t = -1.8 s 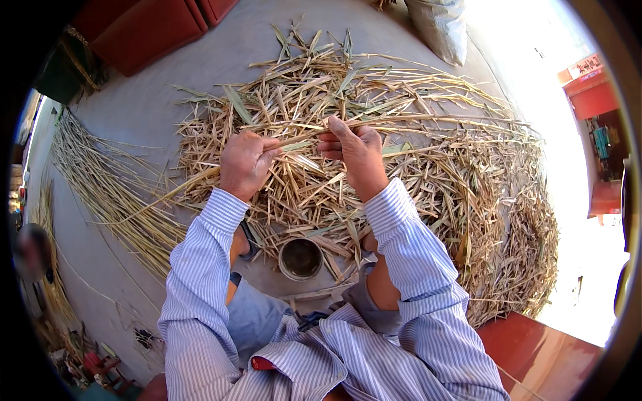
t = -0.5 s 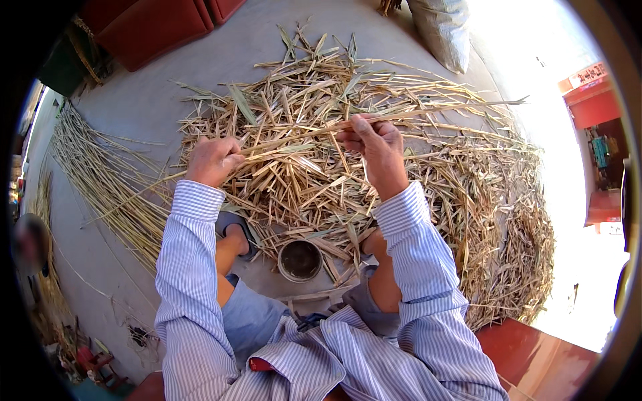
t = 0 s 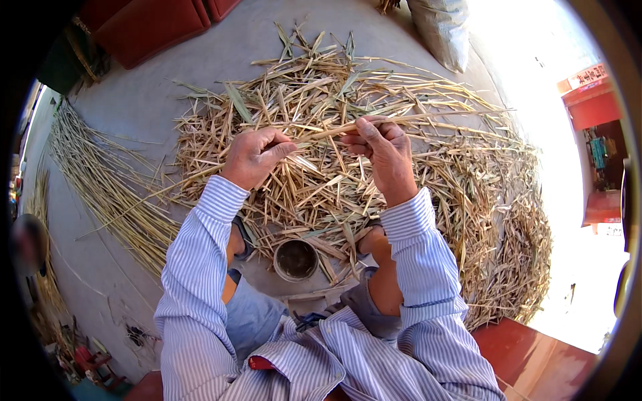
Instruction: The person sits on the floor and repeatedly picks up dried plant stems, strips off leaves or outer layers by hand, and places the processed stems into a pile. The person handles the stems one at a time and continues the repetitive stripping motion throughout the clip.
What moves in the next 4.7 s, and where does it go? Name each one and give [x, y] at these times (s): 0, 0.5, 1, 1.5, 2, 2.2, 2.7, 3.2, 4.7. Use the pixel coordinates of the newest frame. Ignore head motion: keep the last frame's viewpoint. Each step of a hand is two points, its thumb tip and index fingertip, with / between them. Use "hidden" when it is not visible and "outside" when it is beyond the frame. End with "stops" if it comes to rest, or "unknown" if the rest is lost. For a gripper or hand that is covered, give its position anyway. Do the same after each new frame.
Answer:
short tan leaf sheath piece: [313, 135] [300, 109] [145, 93] hidden hidden hidden hidden hidden hidden
left hand: [295, 147]/[288, 144] [287, 126]/[280, 125] [150, 110]/[161, 111] [283, 145]/[277, 133] [256, 122]/[238, 109] [274, 147]/[267, 144] [292, 149]/[283, 139] [301, 146]/[301, 150] [301, 143]/[294, 141]
right hand: [365, 119]/[358, 120] [364, 123]/[354, 129] [382, 116]/[372, 122] [378, 113]/[370, 120] [379, 114]/[369, 120] [379, 112]/[369, 117] [366, 118]/[361, 120] [351, 131]/[346, 130] [347, 123]/[338, 126]

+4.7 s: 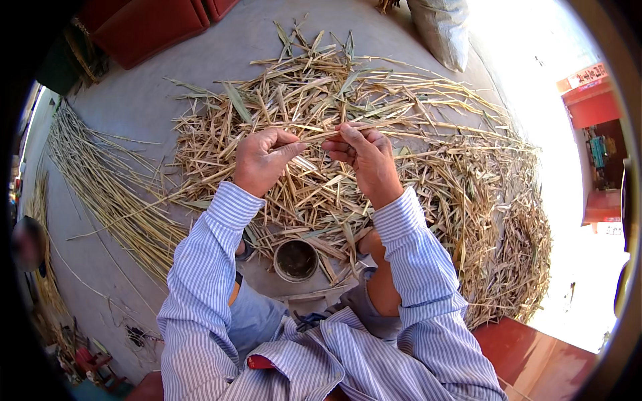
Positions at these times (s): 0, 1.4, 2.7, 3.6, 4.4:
long dried reed stem: [309, 139] [306, 132] [225, 159] [178, 176] [101, 193]
left hand: [301, 144]/[295, 142] [295, 142]/[284, 139] [286, 151]/[278, 149] [252, 187]/[249, 185] [114, 190]/[112, 189]
right hand: [348, 125]/[338, 127] [342, 119]/[334, 118] [364, 126]/[359, 128] [293, 196]/[294, 196] [271, 212]/[276, 200]

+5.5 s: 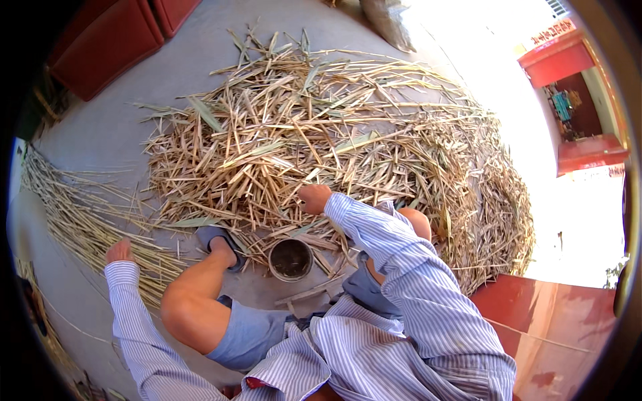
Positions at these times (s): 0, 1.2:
left hand: [128, 250]/[127, 243] [264, 217]/[263, 199]
right hand: [305, 207]/[306, 199] [343, 155]/[349, 161]

